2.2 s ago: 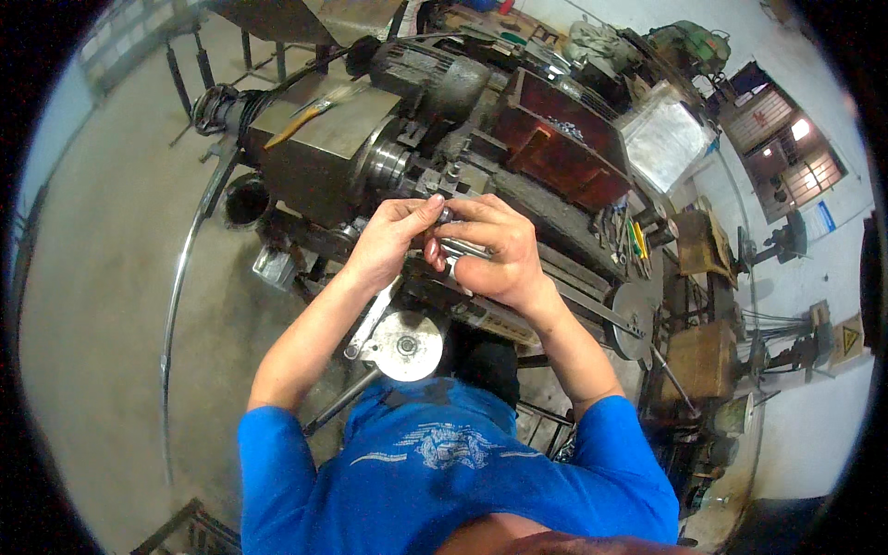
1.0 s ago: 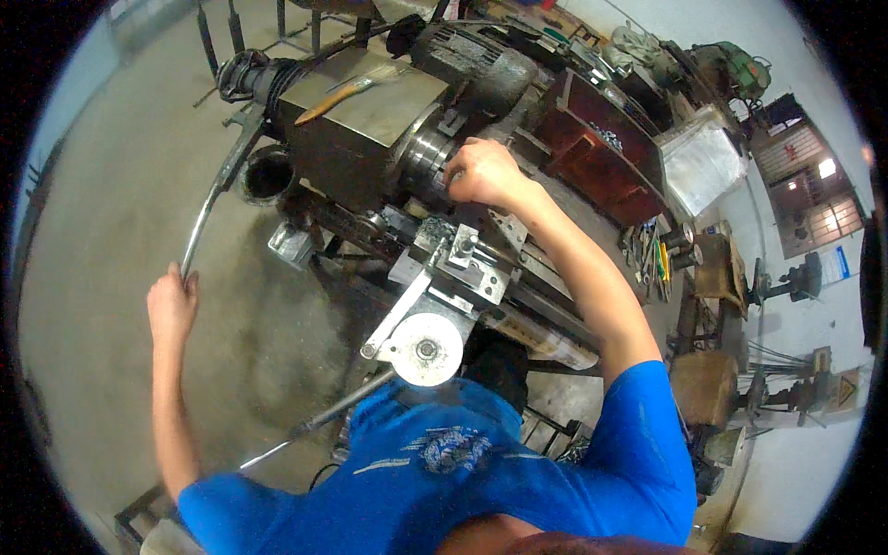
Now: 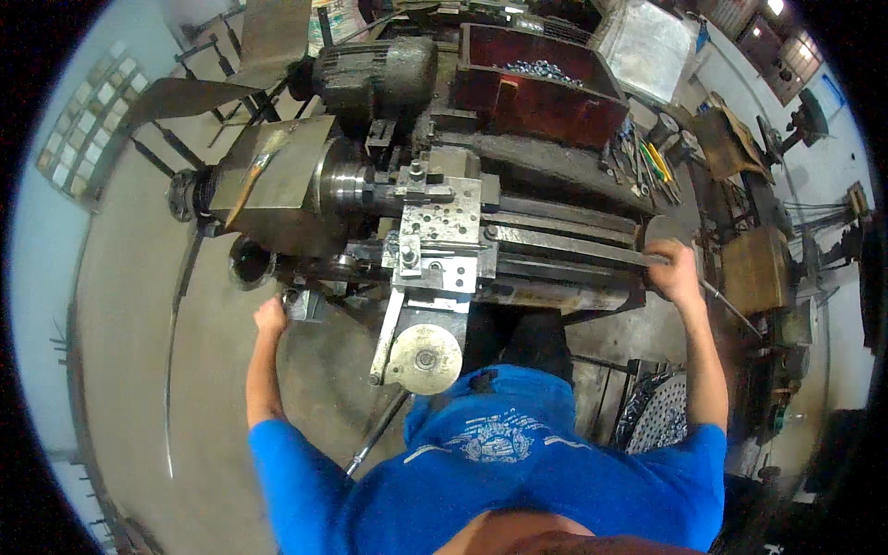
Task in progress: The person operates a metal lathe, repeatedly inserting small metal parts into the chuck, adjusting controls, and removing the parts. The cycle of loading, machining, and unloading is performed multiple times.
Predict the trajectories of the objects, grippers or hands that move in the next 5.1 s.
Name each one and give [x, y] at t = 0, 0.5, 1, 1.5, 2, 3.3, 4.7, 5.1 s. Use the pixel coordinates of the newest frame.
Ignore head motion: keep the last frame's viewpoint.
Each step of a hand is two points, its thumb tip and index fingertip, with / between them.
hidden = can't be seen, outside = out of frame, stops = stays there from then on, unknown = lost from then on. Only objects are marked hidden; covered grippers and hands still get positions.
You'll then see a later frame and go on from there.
long steel chuck clamping lever: [176, 305] [176, 305] [176, 305] [176, 305] [176, 305] [184, 330] [301, 193] [301, 193]
feed lever with large grey disc: [721, 300] [715, 299] [692, 331] [688, 330] [711, 291] [721, 298] stops
lathe carriage with tool posts: [441, 222] [425, 226] [412, 224] [396, 233] [415, 229] [442, 225] stops
small metal nut: hidden hidden hidden hidden hidden hidden [677, 422] [656, 366]
left hand: [281, 308]/[278, 304] [280, 380]/[273, 372] [294, 402]/[289, 395] [289, 408]/[284, 401] [282, 324]/[272, 316] [190, 361]/[176, 370] [347, 252]/[347, 223] [358, 307]/[363, 274]
right hand: [655, 268]/[650, 249] [712, 309]/[718, 293] [690, 348]/[699, 340] [683, 348]/[698, 341] [708, 307]/[724, 289] [387, 200]/[382, 187] [678, 426]/[682, 423] [659, 421]/[666, 420]

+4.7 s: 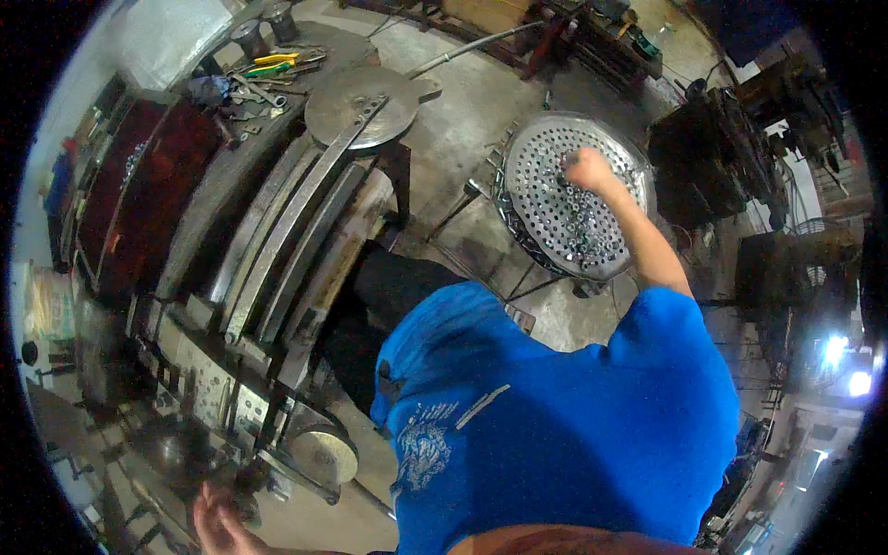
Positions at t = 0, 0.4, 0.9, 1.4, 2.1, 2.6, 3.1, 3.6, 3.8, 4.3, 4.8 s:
long steel chuck clamping lever: [173, 527] [173, 527] [173, 527] outside outside outside outside stops
feed lever with large grey disc: [458, 51] [458, 51] [458, 51] [458, 51] [458, 51] [458, 51] [458, 51] [443, 55] [448, 59] [473, 94] [470, 112]
lathe carriage with tool posts: [194, 372] [194, 372] [194, 372] [194, 372] [194, 372] [194, 372] [194, 372] [194, 372] [216, 393] stops
small metal nut: [566, 169] [470, 186] [250, 253] [179, 405] [172, 411] [172, 414] [183, 419] stops
left hand: [215, 507]/[196, 491] [257, 515]/[234, 497] [264, 534]/[240, 521] outside outside outside [288, 507]/[283, 503] [289, 502]/[284, 503] [318, 503]/[309, 506] [365, 510]/[359, 508] [381, 507]/[376, 505]
right hand: [570, 173]/[570, 166] [551, 187]/[556, 178] [289, 278]/[253, 282] [194, 427]/[186, 415] [175, 430]/[171, 423] [170, 428]/[162, 419] [358, 125]/[346, 118] [434, 68]/[427, 56] [465, 59]/[446, 40] [488, 100]/[488, 86] [488, 127]/[493, 106]

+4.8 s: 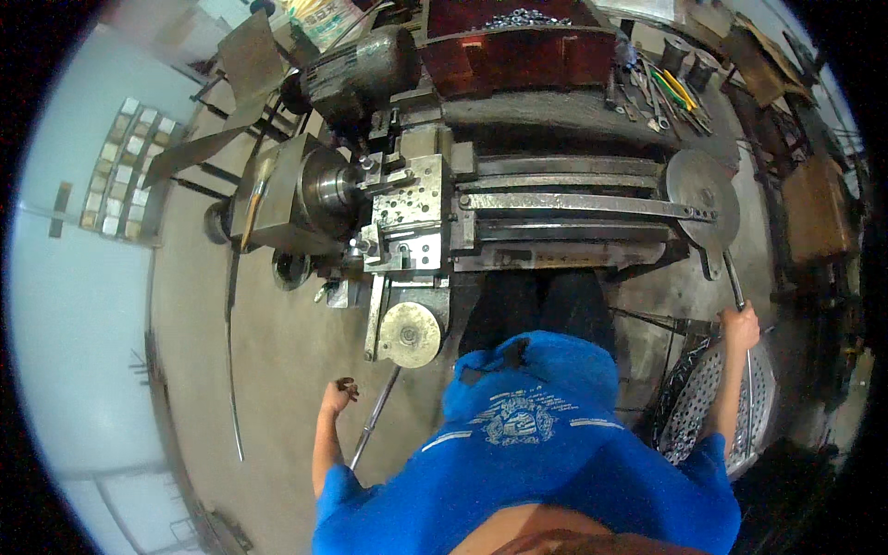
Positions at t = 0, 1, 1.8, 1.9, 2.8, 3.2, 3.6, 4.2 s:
long steel chuck clamping lever: [229, 316] [229, 316] [229, 316] [229, 316] [245, 323] [247, 322] [280, 302] [280, 302]
feed lever with large grey disc: [735, 289] [766, 244] stops
small metal nut: [357, 186] [357, 186] [357, 186] [357, 186] [434, 47] hidden hidden hidden
left hand: [355, 387]/[354, 381] [326, 299]/[312, 295] [306, 303]/[299, 296] [278, 298]/[272, 290] [271, 362]/[260, 370] [254, 323]/[255, 321] [265, 323]/[269, 325] [261, 318]/[260, 320]
right hand: [730, 309]/[746, 301] [708, 307]/[725, 287] [491, 166]/[471, 134] [423, 173]/[399, 146] [435, 66]/[430, 55] [681, 131]/[678, 101] [723, 392]/[730, 393] [707, 395]/[715, 391]

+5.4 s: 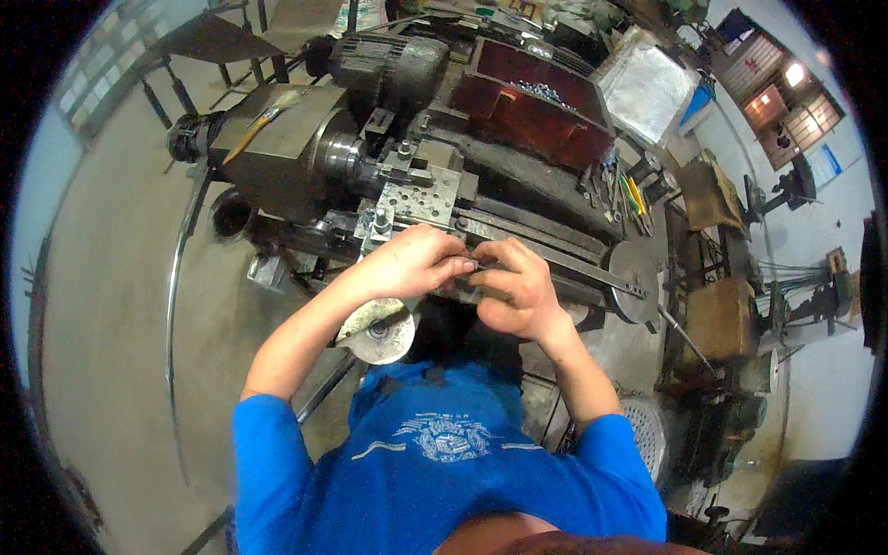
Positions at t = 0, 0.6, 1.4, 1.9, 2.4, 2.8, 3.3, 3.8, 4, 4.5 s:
long steel chuck clamping lever: [176, 271] [176, 271] [172, 288] [142, 281] [149, 247] stops
feed lever with large grey disc: [676, 327] [676, 327] [676, 327] [676, 327] [676, 327] [676, 327] [670, 330] [644, 354] [644, 355] [665, 336]
lathe carriage with tool posts: [420, 203] [420, 203] [420, 203] [420, 203] [420, 203] [420, 203] [398, 216] [396, 208] [399, 209] [405, 211]
small metal nut: [475, 262] [405, 225] [373, 167] [382, 168] [370, 163] stops
left hand: [470, 264]/[456, 267] [406, 228]/[397, 247] [161, 315]/[177, 335] [129, 313]/[126, 309] [181, 271]/[176, 265] [238, 268]/[236, 263] [285, 363]/[283, 350] [343, 392]/[343, 381] [339, 391]/[344, 381] [329, 396]/[336, 393]
right hand: [488, 304]/[480, 279] [436, 275]/[412, 246] [389, 179]/[376, 169] [392, 180]/[381, 169] [440, 177]/[423, 153] [623, 283]/[621, 262] [671, 341]/[679, 326] [640, 377]/[649, 369] [639, 379]/[649, 372] [661, 337]/[672, 324]

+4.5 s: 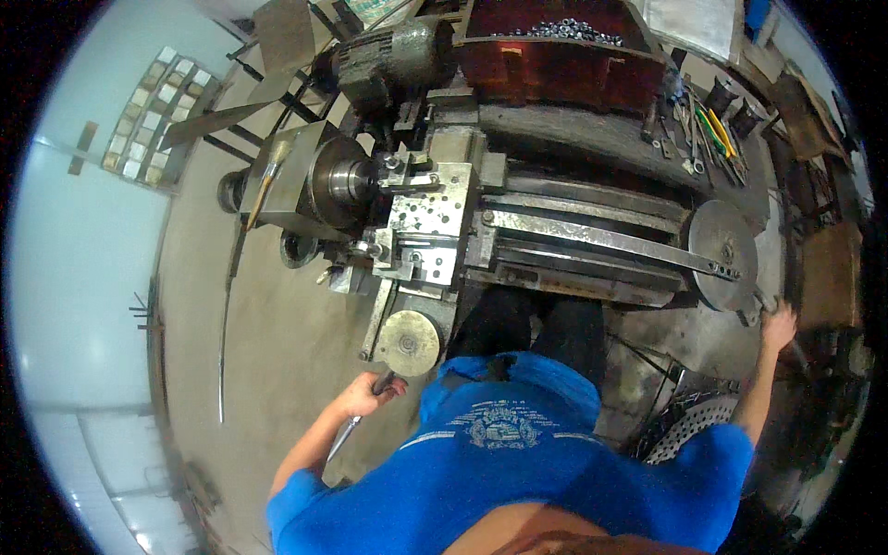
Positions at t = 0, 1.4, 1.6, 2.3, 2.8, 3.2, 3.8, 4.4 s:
long steel chuck clamping lever: [228, 291] [228, 291] [228, 291] [247, 297] [251, 280] stops
small metal nut: [383, 175] [383, 175] [381, 175] [456, 17] hidden hidden hidden hidden
small metal nut: hidden hidden hidden hidden hidden [710, 447] [727, 418] [479, 267]
left hand: [392, 394]/[400, 391] [313, 278]/[306, 269] [230, 292]/[224, 287] [270, 320]/[265, 320] [272, 308]/[272, 304] [287, 304]/[283, 304] [263, 309]/[252, 304] [451, 271]/[478, 291]
right hand: [767, 315]/[781, 298] [534, 169]/[519, 131] [391, 192]/[387, 179] [468, 78]/[451, 52] [754, 328]/[762, 310] [705, 452]/[709, 453] [710, 430]/[715, 424] [477, 327]/[463, 284]

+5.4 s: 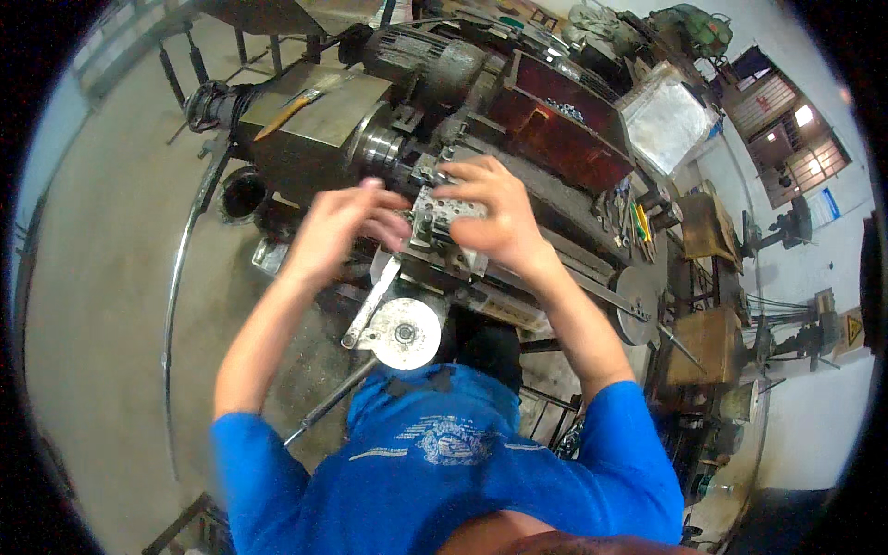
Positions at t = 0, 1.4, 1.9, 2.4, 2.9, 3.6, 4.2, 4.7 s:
long steel chuck clamping lever: [179, 257] [145, 221] [154, 219] stops
feed lever with large grey disc: [676, 343] [676, 343] [676, 343] [666, 342] [643, 374] [664, 359] [675, 339] [675, 339]
cross-slide lever with pale disc: [405, 334] [405, 334] [405, 334] [405, 334] [388, 332] [367, 340] [387, 345] [387, 345]
lathe carriage with tool posts: [447, 215] [447, 215] [447, 215] [417, 215] [420, 211] [431, 216] [432, 224] [432, 224]
small metal nut: [431, 185] [426, 165] [403, 161] stops
left hand: [375, 184]/[398, 208] [135, 245]/[129, 235] [247, 254]/[249, 241] [273, 347]/[270, 330] [348, 387]/[344, 379] [342, 389]/[336, 386] [254, 255]/[238, 251] [265, 259]/[253, 253]
right hand: [457, 225]/[443, 194] [433, 178]/[419, 159] [637, 321]/[640, 306] [660, 347]/[665, 335] [634, 388]/[644, 380] [655, 359]/[666, 351] [616, 380]/[633, 366] [639, 362]/[644, 351]

